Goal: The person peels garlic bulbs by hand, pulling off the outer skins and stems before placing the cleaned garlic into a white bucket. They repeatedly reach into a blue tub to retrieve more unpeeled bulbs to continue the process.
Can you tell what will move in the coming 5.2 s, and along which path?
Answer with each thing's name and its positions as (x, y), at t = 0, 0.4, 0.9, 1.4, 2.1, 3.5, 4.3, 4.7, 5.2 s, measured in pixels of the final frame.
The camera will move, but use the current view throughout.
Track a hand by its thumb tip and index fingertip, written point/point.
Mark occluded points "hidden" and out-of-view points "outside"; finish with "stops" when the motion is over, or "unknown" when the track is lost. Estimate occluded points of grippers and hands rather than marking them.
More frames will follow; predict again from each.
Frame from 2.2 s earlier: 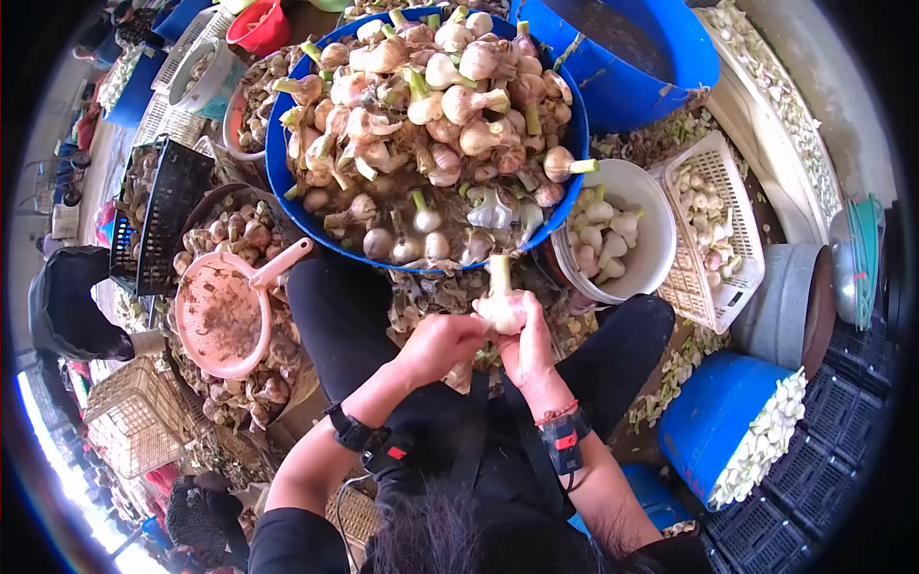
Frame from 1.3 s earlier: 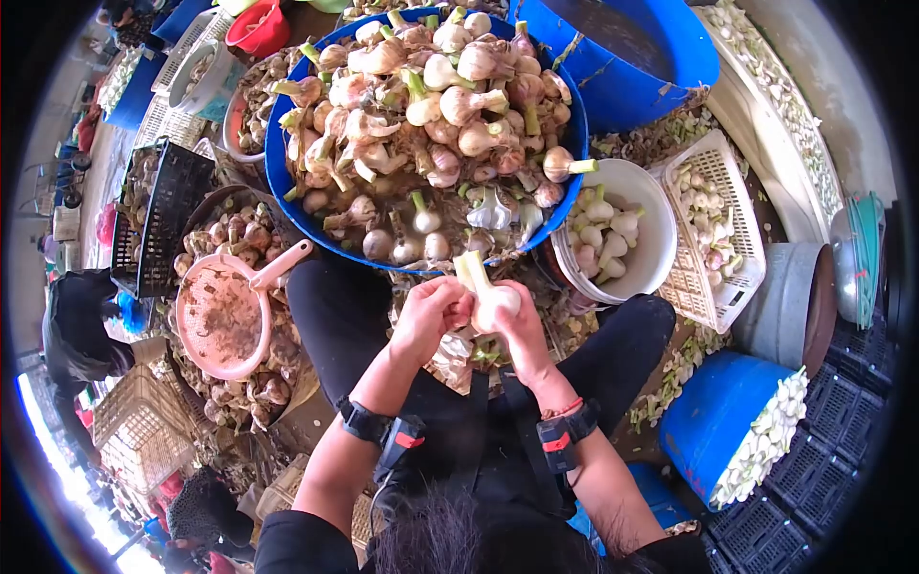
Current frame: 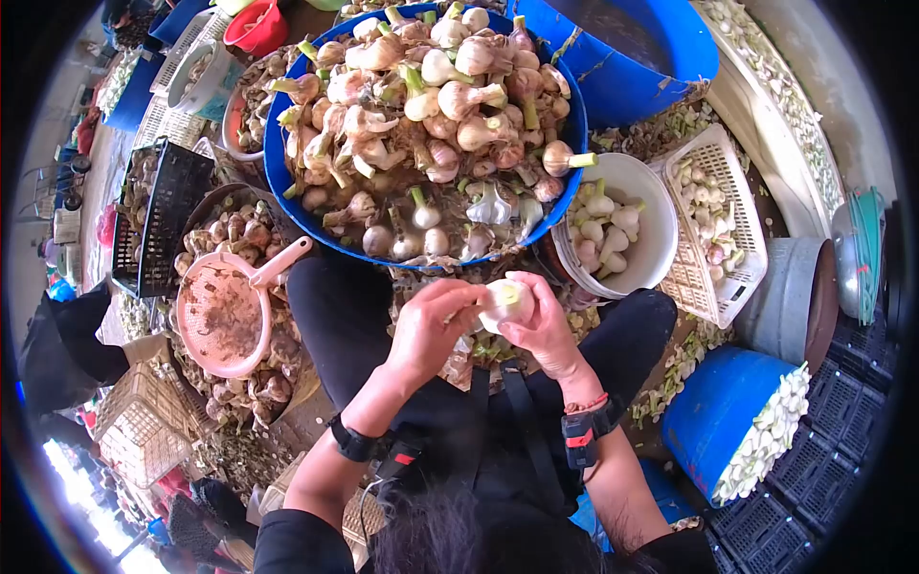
garlic bulb with long pale stem: (508, 303) (509, 308) (513, 315) (558, 284) (580, 275) hidden hidden hidden hidden
white garlic bulb with green stem: (425, 215) (425, 215) (425, 215) (425, 215) (425, 215) (501, 284) (483, 305) (480, 298) hidden
left hand: (478, 316)/(480, 290) (483, 316)/(485, 303) (478, 319)/(482, 285) (478, 344)/(480, 338) (477, 320)/(476, 319) (430, 271)/(430, 259) (461, 291)/(462, 287) (443, 270)/(455, 269) (422, 250)/(430, 232)
right hand: (497, 329)/(508, 279) (497, 337)/(509, 274) (535, 308)/(516, 286) (583, 276)/(568, 272) (610, 269)/(595, 247) (527, 283)/(510, 257) (489, 329)/(477, 283) (482, 303)/(480, 268) (585, 256)/(558, 255)

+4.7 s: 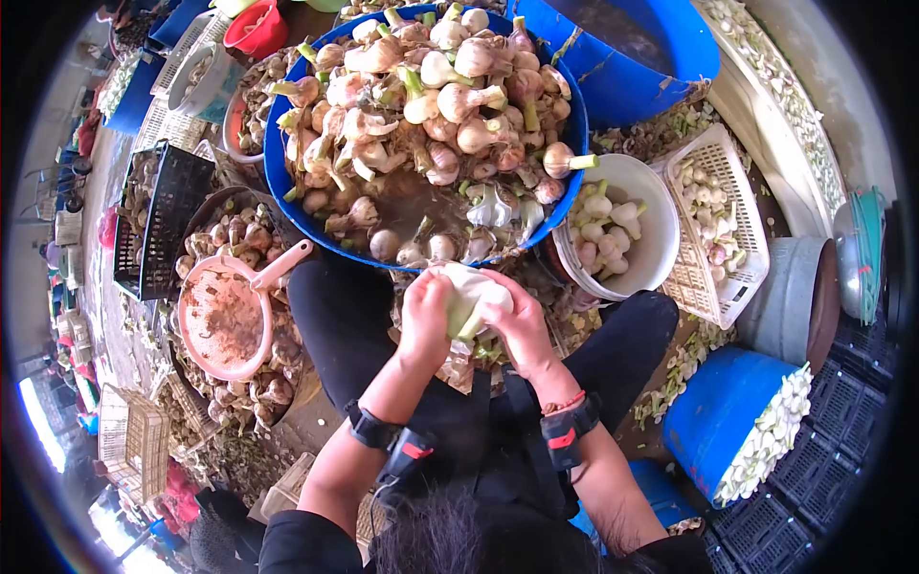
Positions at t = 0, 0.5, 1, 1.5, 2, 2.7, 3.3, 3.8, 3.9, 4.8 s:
pale garlic bulb with stem: (411, 254) (416, 249) (480, 261) (497, 281) (492, 284) (497, 293) (501, 288) (518, 299) (514, 295) hidden
left hand: (443, 273)/(456, 273) (423, 253)/(430, 235) (451, 240)/(455, 232) (446, 270)/(452, 271) (470, 291)/(470, 278) (465, 284)/(466, 284) (492, 308)/(501, 299) (487, 314)/(485, 296) (492, 311)/(489, 297) (434, 262)/(431, 239)
right hand: (483, 307)/(480, 272) (586, 259)/(558, 257) (487, 271)/(491, 243) (506, 289)/(506, 252) (517, 274)/(485, 276) (494, 311)/(496, 271) (491, 315)/(514, 252) (523, 291)/(534, 276) (511, 294)/(523, 281) (606, 258)/(569, 250)

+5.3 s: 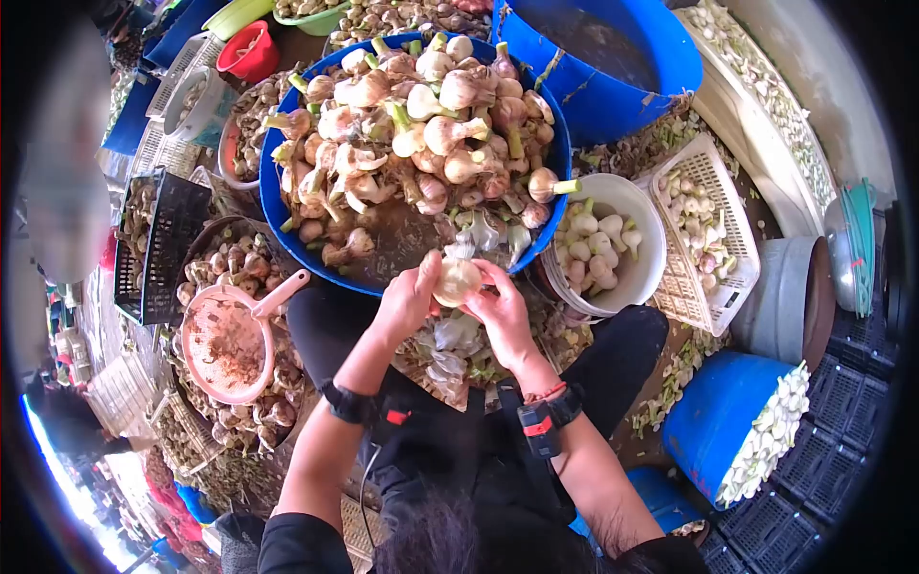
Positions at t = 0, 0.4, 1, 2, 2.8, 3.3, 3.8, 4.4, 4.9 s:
round beige garlic bulb: (457, 280) (466, 321) (476, 327) (465, 334) hidden hidden hidden hidden hidden
pinkish garlic bulb: (383, 279) (383, 279) (383, 279) (383, 279) (404, 274) (466, 289) (480, 302) (485, 304) (491, 328)
left hand: (434, 254)/(445, 283) (446, 313)/(446, 302) (460, 324)/(464, 308) (469, 320)/(475, 324) (406, 272)/(402, 254) (443, 294)/(442, 286) (451, 302)/(454, 291) (459, 305)/(461, 296) (447, 301)/(450, 302)
right hand: (466, 295)/(473, 263) (463, 319)/(478, 286) (509, 312)/(485, 300) (475, 340)/(469, 309) (519, 278)/(508, 270) (464, 293)/(480, 273) (480, 312)/(499, 288) (478, 314)/(504, 294) (502, 332)/(509, 304)

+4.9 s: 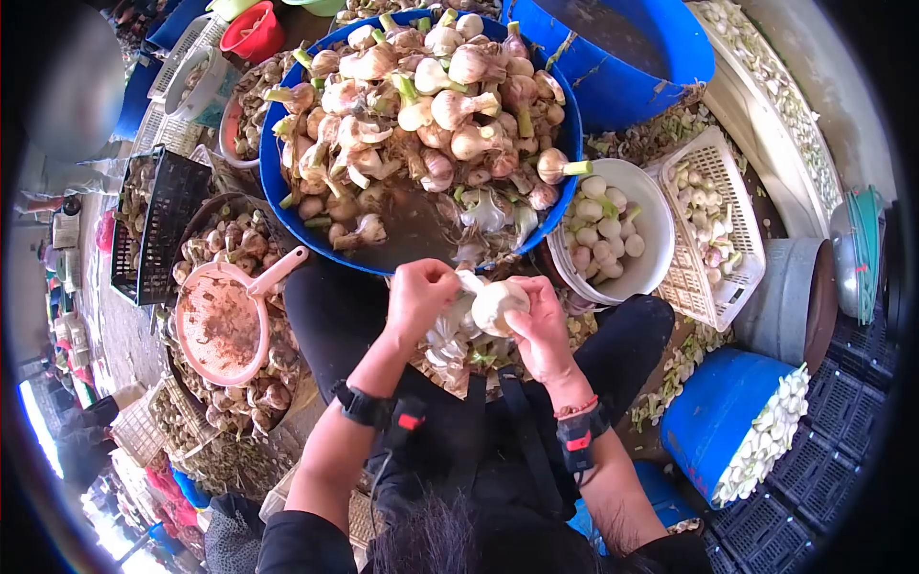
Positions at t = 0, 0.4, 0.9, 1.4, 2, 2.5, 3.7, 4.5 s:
pinkish garlic bulb: (500, 307) (497, 303) (484, 321) (482, 305) (582, 249) hidden hidden hidden
brown-streaked garlic bulb: (370, 230) (370, 230) (370, 230) (370, 230) (370, 230) (434, 227) (477, 299) (481, 320)
left hand: (451, 280)/(454, 282) (471, 303)/(474, 289) (464, 304)/(463, 301) (460, 289)/(463, 298) (471, 331)/(466, 319) (430, 234)/(428, 221) (464, 304)/(464, 287) (451, 287)/(461, 291)
right hand: (509, 313)/(517, 285) (525, 290)/(492, 280) (494, 322)/(475, 292) (479, 340)/(505, 264) (621, 255)/(578, 239) (487, 256)/(484, 243) (508, 285)/(480, 279) (479, 347)/(492, 288)

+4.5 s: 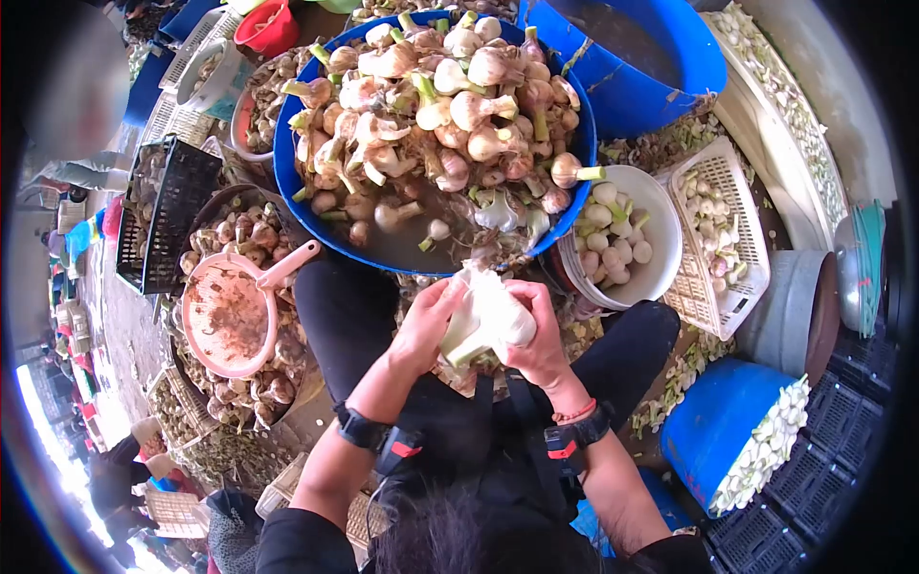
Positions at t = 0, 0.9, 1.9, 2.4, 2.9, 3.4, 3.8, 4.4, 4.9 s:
small white garlic bulb: (438, 231) (435, 235) (498, 297) (491, 302) (664, 259) hidden hidden hidden hidden
tan garlic bulb with thick stem: (389, 217) (389, 217) (389, 217) (389, 217) (389, 217) (462, 232) (484, 272) (514, 299) (491, 316)
left hand: (466, 286)/(476, 290) (441, 246)/(439, 226) (441, 280)/(437, 272) (477, 295)/(473, 286) (435, 266)/(440, 258) (446, 217)/(463, 236) (451, 271)/(451, 265) (410, 269)/(411, 262) (462, 291)/(466, 286)
right hand: (494, 345)/(507, 287) (568, 252)/(548, 253) (513, 299)/(498, 274) (494, 305)/(483, 280) (684, 258)/(656, 225) (478, 258)/(485, 233) (473, 283)/(497, 252) (543, 296)/(517, 268) (500, 344)/(485, 283)

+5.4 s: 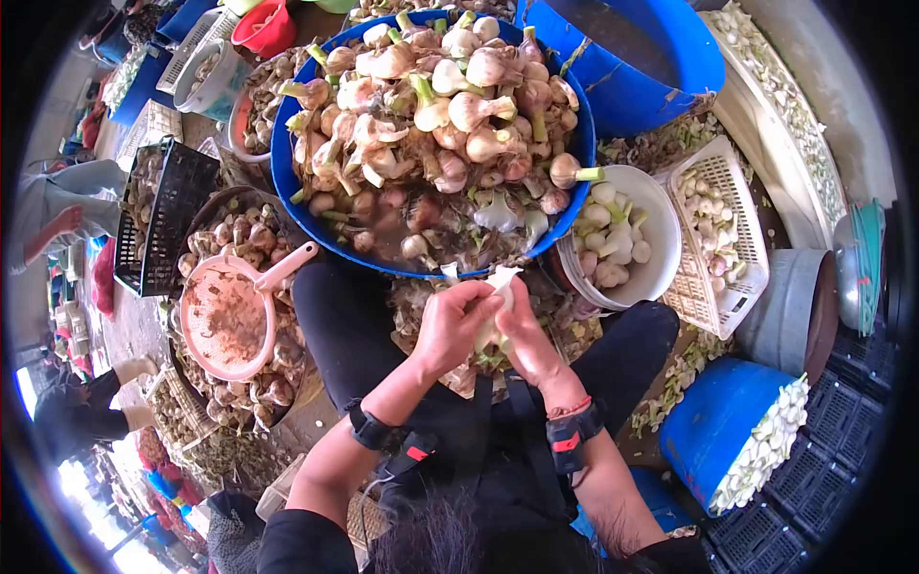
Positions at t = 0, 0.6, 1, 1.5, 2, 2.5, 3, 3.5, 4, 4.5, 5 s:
small beige garlic bulb: (414, 247) (416, 252) (488, 269) (493, 290) (506, 291) (494, 299) (489, 298) (609, 265) hidden hidden hidden
small pinkish garlic bulb: (363, 241) (363, 241) (363, 241) (363, 241) (363, 241) (363, 241) (363, 241) (363, 241) (459, 253) (484, 284) (495, 297)
left hand: (491, 298)/(491, 294) (433, 248)/(416, 246) (480, 279)/(479, 250) (461, 274)/(469, 275) (441, 268)/(442, 265) (470, 291)/(472, 288) (460, 273)/(466, 274) (444, 249)/(454, 241) (446, 279)/(438, 249) (463, 289)/(460, 282) (470, 289)/(468, 284)
right hand: (485, 322)/(501, 270) (546, 262)/(568, 231) (482, 273)/(484, 246) (494, 295)/(503, 272) (521, 289)/(514, 269) (505, 302)/(488, 279) (482, 310)/(484, 277) (630, 247)/(587, 236) (493, 258)/(477, 249) (470, 303)/(480, 262) (485, 315)/(490, 273)

